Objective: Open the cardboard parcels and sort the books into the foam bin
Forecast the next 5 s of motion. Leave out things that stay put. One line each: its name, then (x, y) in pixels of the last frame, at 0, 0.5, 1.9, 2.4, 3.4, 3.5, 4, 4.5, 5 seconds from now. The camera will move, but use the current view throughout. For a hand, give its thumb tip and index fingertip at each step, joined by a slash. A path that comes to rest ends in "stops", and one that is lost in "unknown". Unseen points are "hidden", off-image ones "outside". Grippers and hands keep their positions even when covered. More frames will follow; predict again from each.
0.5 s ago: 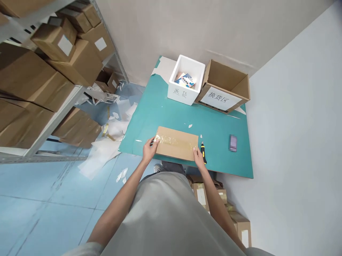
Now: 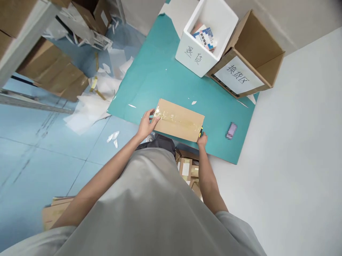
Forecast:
taped cardboard parcel: (179, 121) (177, 119) (173, 119) (175, 119) (179, 120) (179, 120) (177, 122) (176, 125) (166, 119)
yellow and black utility knife: (201, 133) (212, 130) (166, 115) (184, 121) (206, 128) (205, 129) (199, 133) (194, 141) (196, 129)
left hand: (159, 117)/(155, 109) (162, 119)/(161, 108) (161, 117)/(161, 106) (161, 117)/(162, 106) (162, 116)/(160, 106) (162, 116)/(160, 106) (166, 112)/(159, 108) (165, 113)/(158, 108) (142, 102)/(136, 100)
right hand: (198, 134)/(202, 132) (208, 132)/(209, 126) (167, 117)/(169, 116) (184, 124)/(186, 120) (206, 131)/(205, 129) (205, 131)/(204, 130) (197, 133)/(194, 131) (195, 142)/(191, 139) (195, 127)/(190, 127)

